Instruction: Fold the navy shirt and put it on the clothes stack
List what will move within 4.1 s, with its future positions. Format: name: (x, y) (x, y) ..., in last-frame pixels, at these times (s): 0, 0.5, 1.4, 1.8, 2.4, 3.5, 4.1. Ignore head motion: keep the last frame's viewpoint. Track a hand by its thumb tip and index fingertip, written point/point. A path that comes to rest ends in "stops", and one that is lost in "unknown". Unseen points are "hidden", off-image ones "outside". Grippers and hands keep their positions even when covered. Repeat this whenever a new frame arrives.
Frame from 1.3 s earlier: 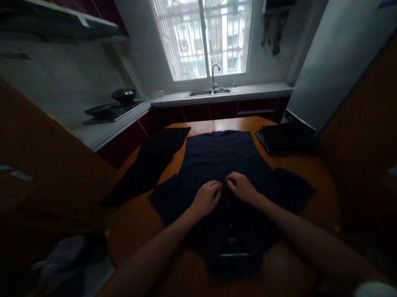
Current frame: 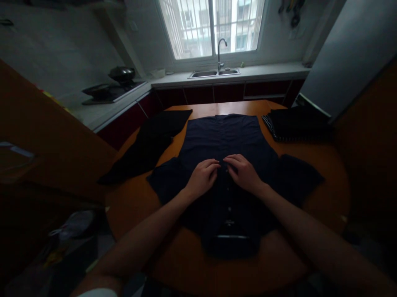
left hand: (216, 170)/(222, 168) (215, 171)/(221, 167) (217, 173)/(224, 170) (215, 172)/(222, 170) (214, 170)/(220, 168) (161, 174)/(156, 175) (157, 175)/(156, 174)
right hand: (230, 166)/(222, 161) (232, 167)/(224, 163) (238, 161)/(232, 159) (237, 163)/(230, 161) (234, 165)/(228, 164) (230, 166)/(225, 166) (229, 166)/(224, 167)

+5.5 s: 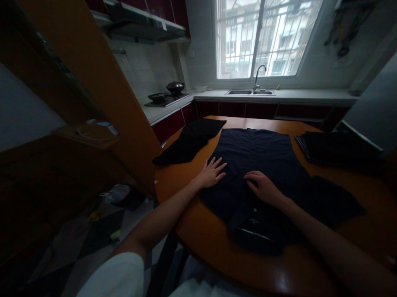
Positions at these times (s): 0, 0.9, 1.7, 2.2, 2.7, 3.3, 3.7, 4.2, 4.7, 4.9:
left hand: (227, 174)/(228, 164) (213, 161)/(218, 154) (225, 163)/(230, 157) (226, 164)/(230, 157) (231, 173)/(235, 162) (233, 172)/(238, 162) (233, 169)/(234, 159) unknown
right hand: (248, 182)/(242, 180) (239, 183)/(233, 179) (221, 183)/(217, 174) (242, 189)/(237, 176) (254, 182)/(250, 172) stops

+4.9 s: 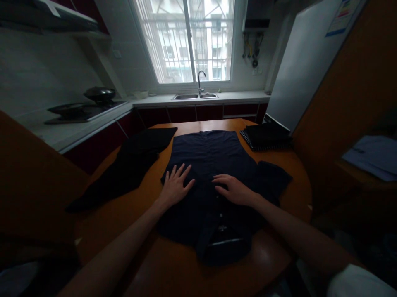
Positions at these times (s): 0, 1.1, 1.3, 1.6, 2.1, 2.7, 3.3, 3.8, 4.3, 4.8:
left hand: (194, 180)/(191, 166) (192, 180)/(189, 164) (193, 182)/(189, 168) (194, 183)/(189, 171) (193, 182)/(190, 172) (192, 182)/(190, 172) (192, 181)/(190, 171) (191, 181)/(190, 172) (234, 186)/(243, 182) (240, 184)/(241, 184)
right hand: (216, 188)/(210, 183) (216, 188)/(210, 184) (216, 189)/(210, 184) (215, 190)/(209, 186) (215, 191)/(209, 186) (275, 156)/(269, 151) (275, 166)/(272, 164) (254, 152)/(251, 152) (254, 162)/(256, 167) (252, 162)/(254, 166)

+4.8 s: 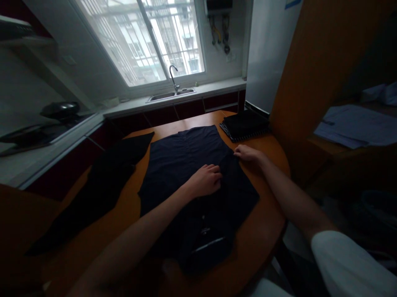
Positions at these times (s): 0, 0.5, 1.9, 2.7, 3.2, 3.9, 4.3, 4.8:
navy button-up shirt: (196, 186) (194, 185) (189, 189) (190, 190) (190, 195) stops
left hand: (220, 181)/(222, 181) (244, 177)/(243, 162) (161, 187)/(166, 187) (175, 190)/(173, 178) (173, 191)/(170, 180) (177, 194)/(172, 181) (173, 189)/(169, 178) (175, 190)/(171, 178)
right hand: (234, 155)/(237, 158) (236, 151)/(235, 151) (218, 181)/(222, 180) (217, 161)/(220, 152) (219, 160)/(223, 150) (216, 166)/(219, 156) (218, 166)/(220, 157) (214, 165)/(215, 156)

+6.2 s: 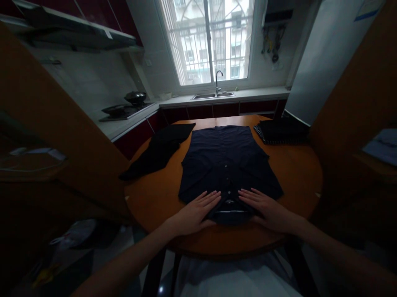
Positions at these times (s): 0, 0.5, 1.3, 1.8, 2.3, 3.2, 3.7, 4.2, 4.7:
left hand: (216, 224)/(224, 197) (214, 204)/(218, 203) (224, 199)/(227, 181) (224, 206)/(224, 183) (217, 204)/(216, 182) (225, 203)/(226, 185) (225, 204)/(229, 185) (218, 201)/(220, 182) (193, 200)/(205, 193)
right hand: (250, 217)/(237, 198) (249, 200)/(245, 202) (237, 192)/(231, 178) (239, 203)/(238, 183) (243, 202)/(245, 177) (234, 200)/(230, 182) (235, 199)/(230, 182) (239, 198)/(234, 181) (264, 197)/(250, 188)

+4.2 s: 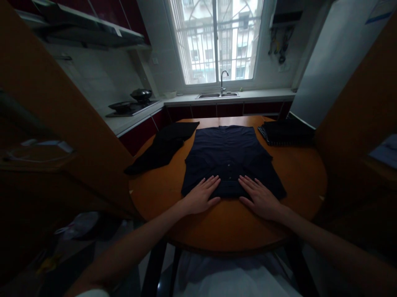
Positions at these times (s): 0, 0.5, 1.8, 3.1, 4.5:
left hand: (220, 199)/(223, 180) (195, 197)/(208, 190) (197, 194)/(209, 191) (199, 166)/(196, 173) (191, 157)/(191, 155)
right hand: (241, 197)/(237, 180) (266, 196)/(252, 187) (281, 193)/(266, 191) (267, 163)/(265, 164) (257, 151)/(258, 151)

